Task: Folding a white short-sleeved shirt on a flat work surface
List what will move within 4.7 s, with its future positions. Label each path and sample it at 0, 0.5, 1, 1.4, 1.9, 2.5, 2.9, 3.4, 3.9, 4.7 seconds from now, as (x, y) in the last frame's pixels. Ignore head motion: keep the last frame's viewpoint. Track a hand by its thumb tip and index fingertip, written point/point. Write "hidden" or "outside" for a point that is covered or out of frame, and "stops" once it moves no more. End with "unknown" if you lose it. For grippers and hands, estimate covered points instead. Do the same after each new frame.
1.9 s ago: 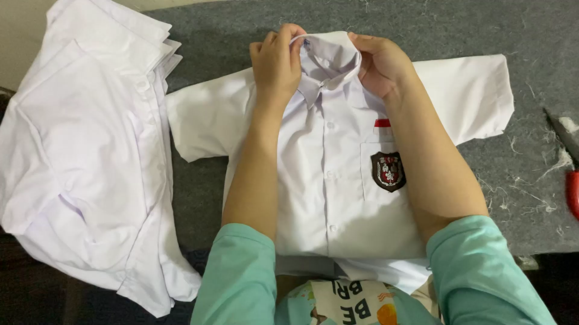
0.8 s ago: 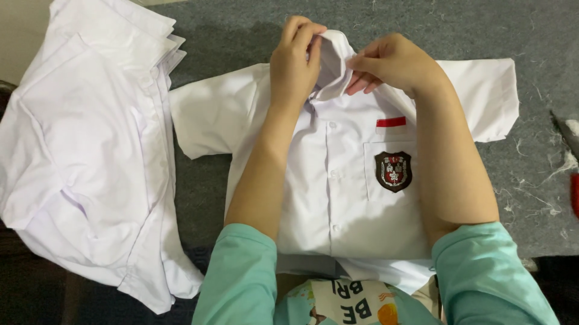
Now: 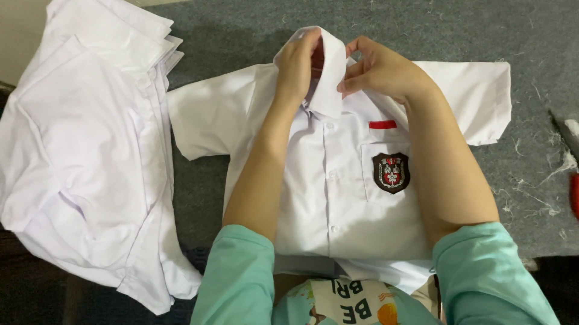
left hand: (315, 32)/(314, 52) (333, 40)/(312, 60) (311, 22)/(311, 3) (272, 81)/(268, 70) (232, 59)/(236, 57) (276, 45)/(284, 33) (288, 58)/(293, 44) (297, 49)/(303, 43) (295, 43)/(300, 47) (294, 42)/(295, 62)
right hand: (341, 91)/(342, 63) (351, 64)/(351, 58) (360, 20)/(376, 46) (416, 75)/(421, 72) (473, 64)/(475, 58) (461, 20)/(462, 23) (309, 72)/(322, 52) (322, 84)/(325, 75) (321, 86)/(321, 82) (313, 88)/(320, 84)

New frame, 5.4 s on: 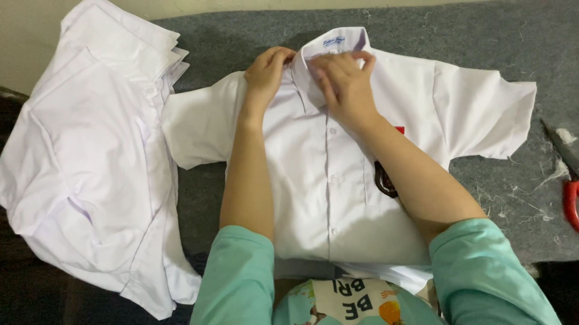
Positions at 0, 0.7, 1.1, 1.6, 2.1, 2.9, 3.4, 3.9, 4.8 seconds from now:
left hand: (282, 52)/(298, 60) (276, 54)/(280, 55) (318, 58)/(305, 38) (325, 68)/(314, 40) (297, 47)/(305, 37) (304, 49)/(309, 44) (304, 51)/(306, 48) (311, 37)/(297, 65) (319, 68)/(308, 42)
right hand: (318, 73)/(310, 70) (386, 48)/(391, 50) (375, 43)/(373, 49) (357, 51)/(357, 58) (314, 80)/(318, 75) (304, 94)/(320, 88) (313, 82)/(328, 91) (317, 76)/(329, 92) (347, 63)/(361, 39)

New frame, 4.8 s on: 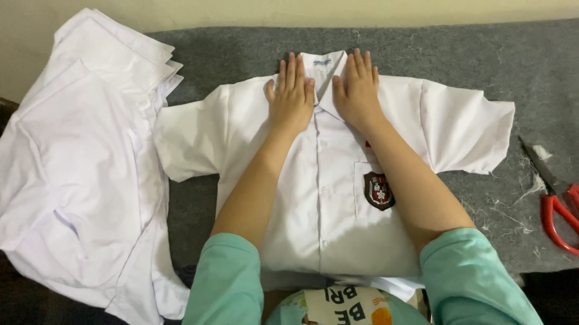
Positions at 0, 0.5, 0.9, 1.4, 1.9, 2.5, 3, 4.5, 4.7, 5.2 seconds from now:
left hand: (310, 82)/(299, 57) (314, 81)/(304, 58) (298, 64)/(298, 60) (293, 56)/(295, 65) (291, 53)/(291, 72) (291, 55)/(286, 74) (296, 55)/(282, 77) (298, 63)/(280, 81) (298, 64)/(281, 80) (334, 70)/(328, 73)
right hand: (337, 78)/(351, 55) (333, 77)/(347, 51) (354, 59)/(355, 63) (356, 54)/(352, 65) (356, 50)/(351, 58) (358, 49)/(355, 61) (354, 48)/(369, 74) (358, 57)/(366, 66) (354, 68)/(362, 77) (362, 57)/(368, 70)

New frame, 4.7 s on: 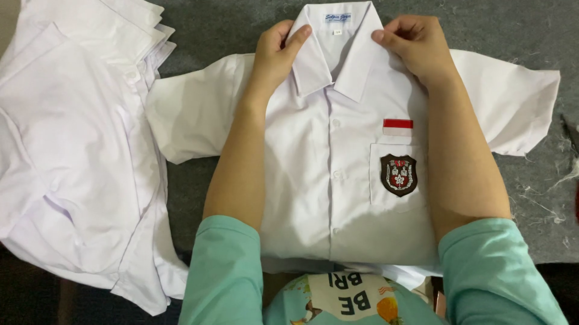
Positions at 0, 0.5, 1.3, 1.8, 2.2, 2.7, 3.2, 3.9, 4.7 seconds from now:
left hand: (308, 28)/(288, 48) (351, 35)/(343, 39) (364, 62)/(349, 57) (308, 26)/(300, 11) (304, 19)/(301, 21) (289, 32)/(282, 46) (288, 26)/(282, 36) (327, 55)/(315, 25) (282, 33)/(285, 34)
right hand: (373, 33)/(383, 44) (384, 19)/(390, 35) (382, 26)/(388, 17) (379, 37)/(378, 13) (386, 16)/(412, 38) (403, 20)/(409, 38) (403, 9)/(428, 37) (339, 56)/(352, 23) (373, 26)/(378, 26)

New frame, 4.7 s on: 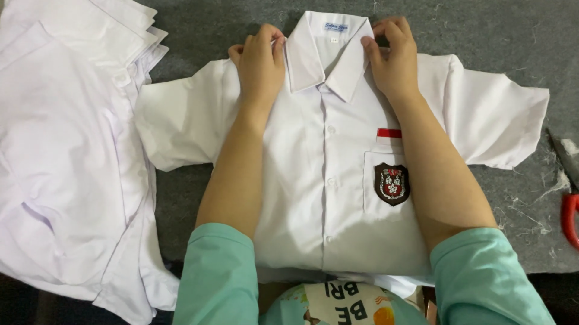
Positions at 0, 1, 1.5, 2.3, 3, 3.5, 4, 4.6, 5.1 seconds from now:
white short-sleeved shirt with pocket badge: (330, 181) (325, 181) (322, 178) (327, 176) (332, 174) (331, 174) (324, 178) (314, 165) (317, 173)
left hand: (278, 42)/(281, 43) (200, 63)/(202, 78) (167, 110)/(142, 98) (132, 124)/(135, 119) (145, 137)/(131, 160) (163, 168)/(117, 125) (424, 132)/(421, 102) (455, 102)/(452, 65) (453, 86)/(452, 64)
right hand: (368, 38)/(373, 38) (468, 71)/(493, 67) (531, 111)/(560, 128) (521, 155)/(544, 141) (525, 155)/(527, 161) (535, 165)/(565, 153) (455, 89)/(457, 79) (489, 82)/(495, 98) (523, 106)/(536, 107)

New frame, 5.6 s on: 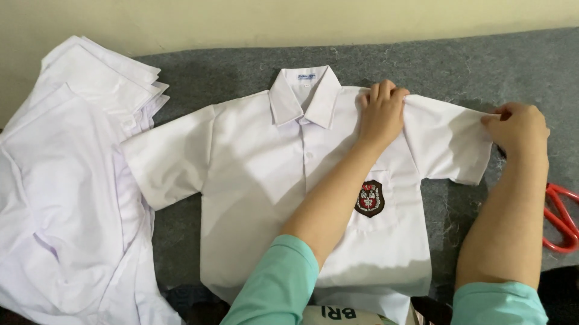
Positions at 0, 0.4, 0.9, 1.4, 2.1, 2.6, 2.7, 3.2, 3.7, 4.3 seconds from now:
left hand: (402, 103)/(407, 97) (432, 125)/(418, 112) (447, 135)/(436, 108) (336, 99)/(320, 79) (298, 103)/(288, 84) (298, 117)/(296, 88) (298, 118)/(300, 93) (299, 119)/(302, 101) (301, 112)/(301, 98) (312, 108)/(308, 104)
right hand: (488, 119)/(494, 119) (481, 119)/(504, 127) (500, 110)/(508, 112) (396, 94)/(401, 89) (324, 89)/(326, 80) (304, 124)/(305, 82) (301, 122)/(303, 88) (302, 114)/(305, 88) (302, 105)/(310, 92) (330, 78)/(325, 74)

